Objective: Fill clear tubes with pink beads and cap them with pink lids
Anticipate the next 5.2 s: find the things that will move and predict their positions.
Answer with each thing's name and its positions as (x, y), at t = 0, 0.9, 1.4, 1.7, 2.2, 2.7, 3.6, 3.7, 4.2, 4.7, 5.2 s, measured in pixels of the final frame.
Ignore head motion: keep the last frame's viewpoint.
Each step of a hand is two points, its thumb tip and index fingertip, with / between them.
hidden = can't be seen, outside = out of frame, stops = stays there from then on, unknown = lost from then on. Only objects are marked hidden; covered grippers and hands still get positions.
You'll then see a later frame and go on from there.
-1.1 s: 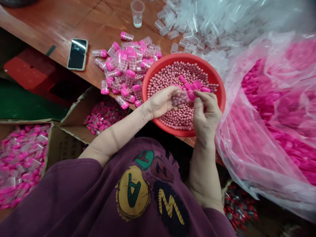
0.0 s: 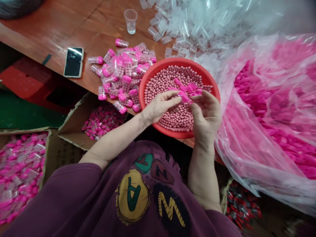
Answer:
pink lid: (184, 97) (178, 96) hidden hidden hidden hidden hidden hidden hidden hidden hidden
clear tube of pink beads: hidden hidden (173, 96) (175, 99) (180, 99) (185, 100) (176, 103) (175, 100) (179, 101) stops
pink lid: hidden hidden hidden hidden hidden (193, 94) (183, 100) (187, 101) (188, 90) (186, 92) (183, 97)
left hand: (187, 96)/(186, 97) (188, 97)/(181, 100) (149, 62)/(151, 45) (171, 98)/(171, 97) (166, 99)/(165, 103) (179, 106)/(183, 105) (176, 99)/(179, 102) (176, 97)/(179, 100) (179, 106)/(187, 98) (182, 98)/(185, 98) (183, 99)/(185, 101)
right hand: (193, 102)/(197, 89) (166, 108)/(174, 96) (172, 99)/(174, 90) (170, 91)/(176, 101) (179, 107)/(178, 109) (192, 96)/(191, 97) (185, 100)/(181, 99) (189, 101)/(184, 102) (190, 90)/(187, 90) (190, 95)/(187, 92) (188, 99)/(182, 97)

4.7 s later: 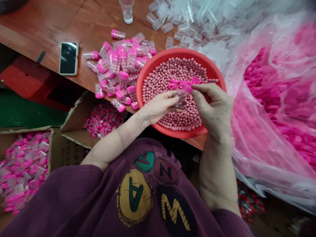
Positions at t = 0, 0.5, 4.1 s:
pink lid: (188, 88) (184, 94) hidden
right hand: (192, 91)/(189, 88) (190, 96)/(183, 94) (192, 106)/(186, 99)

